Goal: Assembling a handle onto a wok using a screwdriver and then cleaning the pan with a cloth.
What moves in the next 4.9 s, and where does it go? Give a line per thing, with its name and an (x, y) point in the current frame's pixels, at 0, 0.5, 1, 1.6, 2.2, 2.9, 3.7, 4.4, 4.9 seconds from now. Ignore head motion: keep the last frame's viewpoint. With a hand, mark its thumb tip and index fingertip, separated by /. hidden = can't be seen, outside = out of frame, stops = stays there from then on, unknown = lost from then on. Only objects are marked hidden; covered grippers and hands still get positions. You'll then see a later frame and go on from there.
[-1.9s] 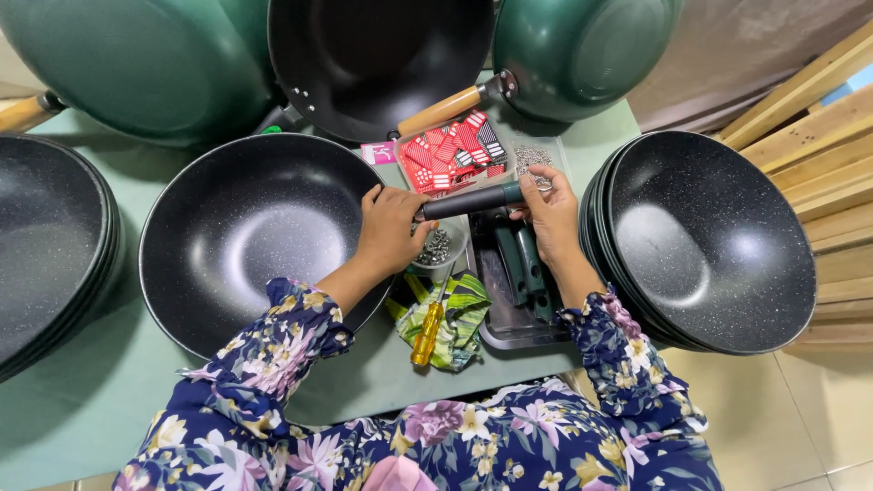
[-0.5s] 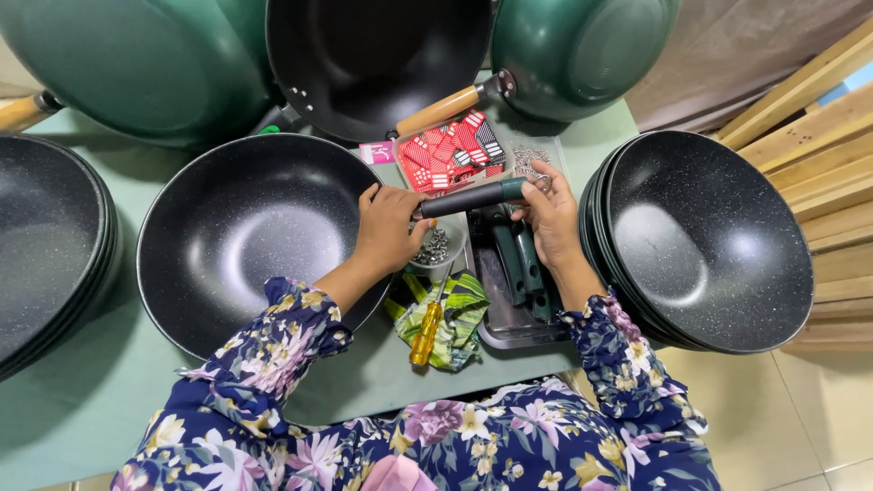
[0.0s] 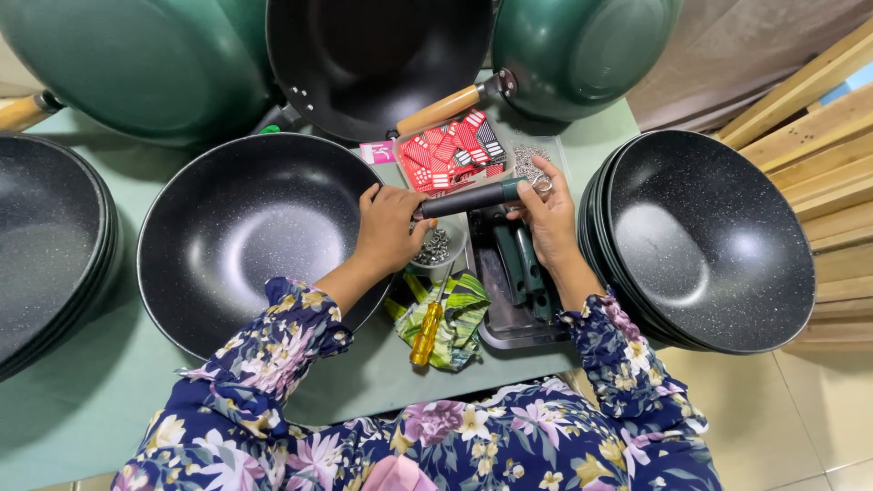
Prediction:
right hand: (523, 185)/(539, 159) (520, 186)/(548, 155) (522, 187)/(543, 156) (520, 183)/(533, 167) (517, 185)/(541, 159) (519, 187)/(543, 161) (523, 181)/(522, 183) stops

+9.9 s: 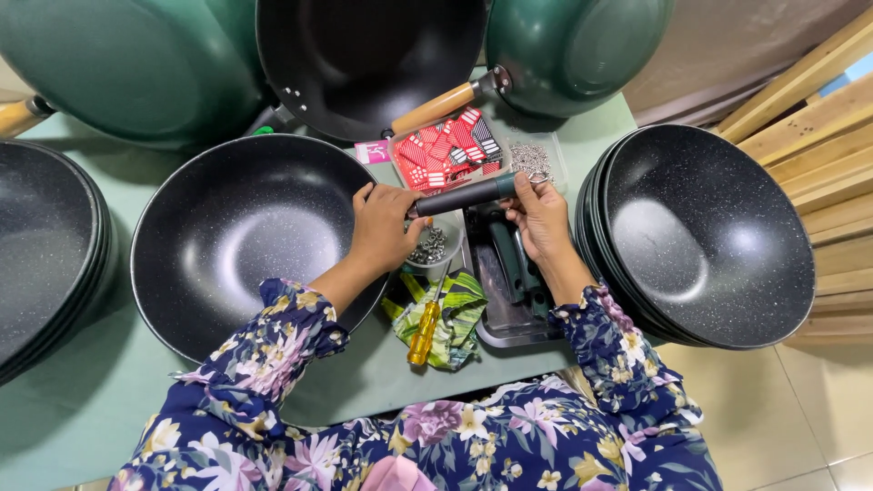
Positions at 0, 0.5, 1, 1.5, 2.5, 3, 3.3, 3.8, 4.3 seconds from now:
right hand: (520, 175)/(523, 186) (521, 180)/(523, 186) (519, 174)/(523, 187) (520, 175)/(524, 176) (542, 179)/(538, 159) (544, 176)/(533, 163) (544, 174)/(528, 166) (530, 176)/(530, 159) (542, 169)/(537, 152)

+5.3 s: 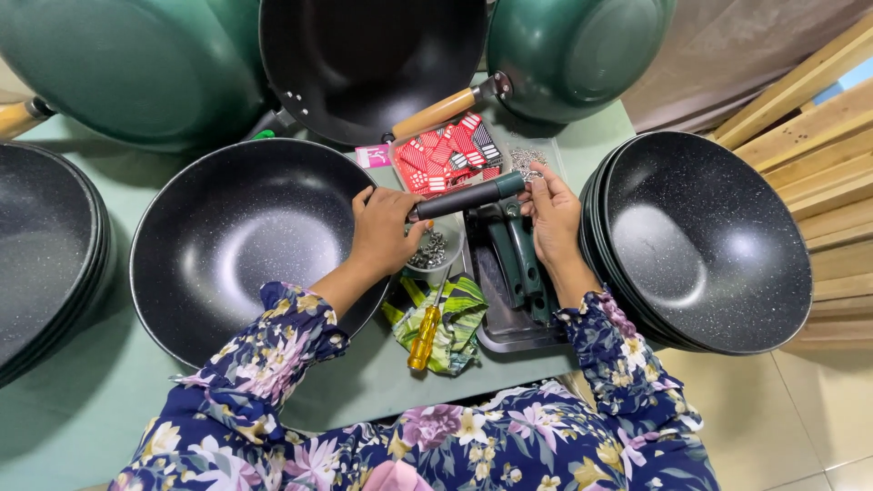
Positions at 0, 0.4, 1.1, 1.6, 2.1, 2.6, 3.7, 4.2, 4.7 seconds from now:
right hand: (537, 179)/(536, 163) (533, 174)/(530, 172) (540, 176)/(532, 168) (535, 175)/(528, 171) (537, 179)/(533, 163) (537, 172)/(527, 180) (539, 175)/(531, 176) (536, 176)/(531, 163) (532, 186)/(535, 163)

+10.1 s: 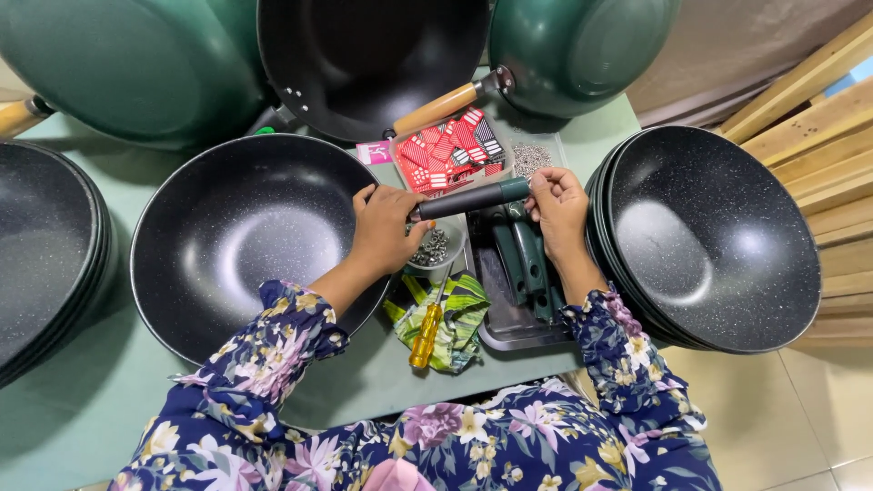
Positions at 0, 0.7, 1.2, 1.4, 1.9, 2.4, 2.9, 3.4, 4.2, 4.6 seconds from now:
black and green wok handle: (473, 198) (473, 196) (474, 198) (474, 197) (472, 195) (473, 198) (474, 203) (475, 206) (475, 216) (475, 214)
silver ring-head handle bolt: (535, 185) (534, 181) (535, 186) (534, 183) (535, 179) (535, 183) (535, 191) (538, 194) (539, 208) (539, 202)
right hand: (536, 175)/(538, 173) (535, 180)/(535, 168) (533, 173)/(537, 173) (539, 180)/(539, 172) (533, 187)/(537, 164) (535, 183)/(531, 181) (537, 179)/(532, 200) (536, 178)/(535, 204) (538, 193)/(533, 202) (549, 136)/(545, 139)

